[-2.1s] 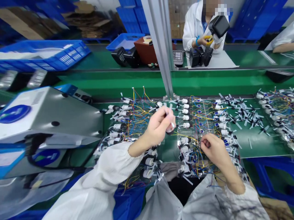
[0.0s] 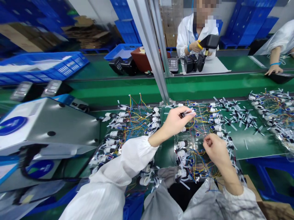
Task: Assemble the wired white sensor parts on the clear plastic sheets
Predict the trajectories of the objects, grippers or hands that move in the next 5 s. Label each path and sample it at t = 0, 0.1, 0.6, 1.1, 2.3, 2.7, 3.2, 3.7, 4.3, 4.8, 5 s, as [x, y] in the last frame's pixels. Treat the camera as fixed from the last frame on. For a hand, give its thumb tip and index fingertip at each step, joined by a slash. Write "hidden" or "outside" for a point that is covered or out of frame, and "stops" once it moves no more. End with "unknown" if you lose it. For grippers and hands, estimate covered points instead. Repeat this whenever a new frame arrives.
white wired sensor part with black end: [190, 114] [189, 112] [192, 125] [182, 135] stops
left hand: [196, 114]/[193, 117] [195, 111]/[191, 115] [195, 130]/[192, 131] [174, 132]/[175, 132] [173, 134]/[175, 132] [175, 136]/[177, 134] [177, 139]/[179, 138] [179, 142]/[180, 142] stops
right hand: [205, 140]/[205, 143] [207, 140]/[208, 141] [191, 151]/[189, 149] [256, 129]/[260, 132] [227, 132]/[235, 126] [234, 130]/[246, 126] [186, 143]/[184, 141] [183, 141]/[181, 141] [183, 142]/[179, 142] [184, 142]/[182, 143] [183, 142]/[182, 143]

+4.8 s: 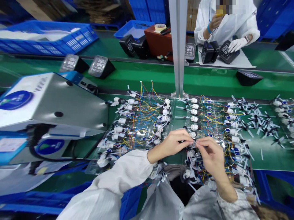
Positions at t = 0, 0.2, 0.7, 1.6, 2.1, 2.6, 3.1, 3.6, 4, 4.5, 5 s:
white wired sensor part with black end: [194, 127] [194, 127] [194, 127] [184, 113] [177, 118] [135, 105] [196, 125] [192, 126] [194, 128] stops
left hand: [193, 143]/[194, 143] [192, 143]/[194, 143] [193, 144]/[195, 144] [169, 105]/[170, 106] unknown
right hand: [198, 145]/[196, 146] [198, 144]/[196, 146] [197, 144]/[195, 145] [229, 160]/[226, 160] [202, 135]/[202, 118] [257, 132]/[259, 129] outside [208, 129]/[207, 122] [199, 128]/[199, 126] [198, 128]/[197, 128] [196, 128]/[195, 129]

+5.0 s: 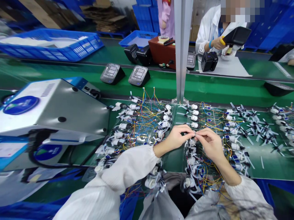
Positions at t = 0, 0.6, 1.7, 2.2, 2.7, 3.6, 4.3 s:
white wired sensor part with black end: [194, 118] [194, 118] [194, 118] [194, 119] [198, 121] [186, 107] [200, 126]
left hand: [195, 134]/[195, 136] [194, 136]/[196, 135] [189, 126]/[191, 120] [192, 124]/[192, 123] [197, 114]/[196, 112] [179, 96]/[180, 95] [207, 129]/[208, 129]
right hand: [197, 135]/[196, 136] [197, 137]/[198, 138] [200, 135]/[198, 133] [193, 135]/[192, 133] [201, 138]/[200, 133] [210, 134]/[208, 131] [212, 133]/[213, 131]

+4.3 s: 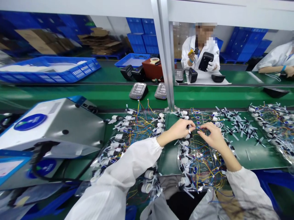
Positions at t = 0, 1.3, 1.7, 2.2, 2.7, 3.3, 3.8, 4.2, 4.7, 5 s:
white wired sensor part with black end: [190, 128] [189, 126] [187, 129] [186, 126] [185, 125] [181, 125] [189, 127] [186, 128] stops
left hand: [195, 129]/[196, 129] [187, 101]/[187, 103] [203, 108]/[202, 111] [192, 117]/[192, 119] [193, 119]/[193, 122] [182, 117]/[178, 121] [179, 127]/[180, 125] [181, 124]/[180, 124] [183, 123]/[184, 122] [183, 124]/[184, 125]
right hand: [199, 131]/[200, 130] [219, 121]/[217, 122] [195, 133]/[199, 117] [187, 129]/[188, 125] [186, 130]/[187, 125] [234, 113]/[240, 116] [239, 113]/[240, 109] unknown

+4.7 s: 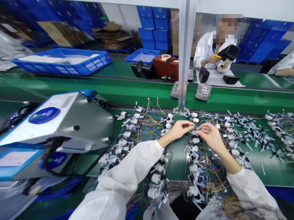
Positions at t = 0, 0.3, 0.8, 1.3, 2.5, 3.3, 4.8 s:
white wired sensor part with black end: [196, 120] [196, 120] [196, 120] [196, 120] [196, 120] [196, 120] [187, 74]
right hand: [196, 131]/[200, 127] [199, 129]/[196, 126] [197, 131]/[196, 128] [197, 132]/[195, 132] [198, 131]/[197, 131] [200, 130]/[200, 130] [207, 106]/[206, 109]

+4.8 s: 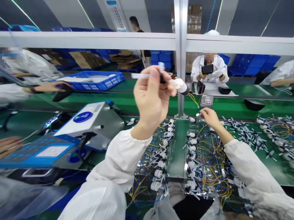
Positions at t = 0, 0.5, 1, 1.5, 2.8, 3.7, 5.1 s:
white wired sensor part with black end: [182, 87] [191, 121] [192, 126] [192, 127] stops
left hand: [153, 63]/[158, 71] [184, 115]/[183, 118] [189, 124]/[189, 125] [190, 121]/[192, 123] [192, 126]/[192, 127] [192, 126]/[191, 124] [185, 118]/[184, 112]
right hand: [200, 111]/[200, 113] [251, 115]/[252, 115] [242, 101]/[241, 102] [193, 123]/[193, 122] [193, 125]/[193, 125] [193, 125]/[194, 126] [195, 128]/[194, 127]

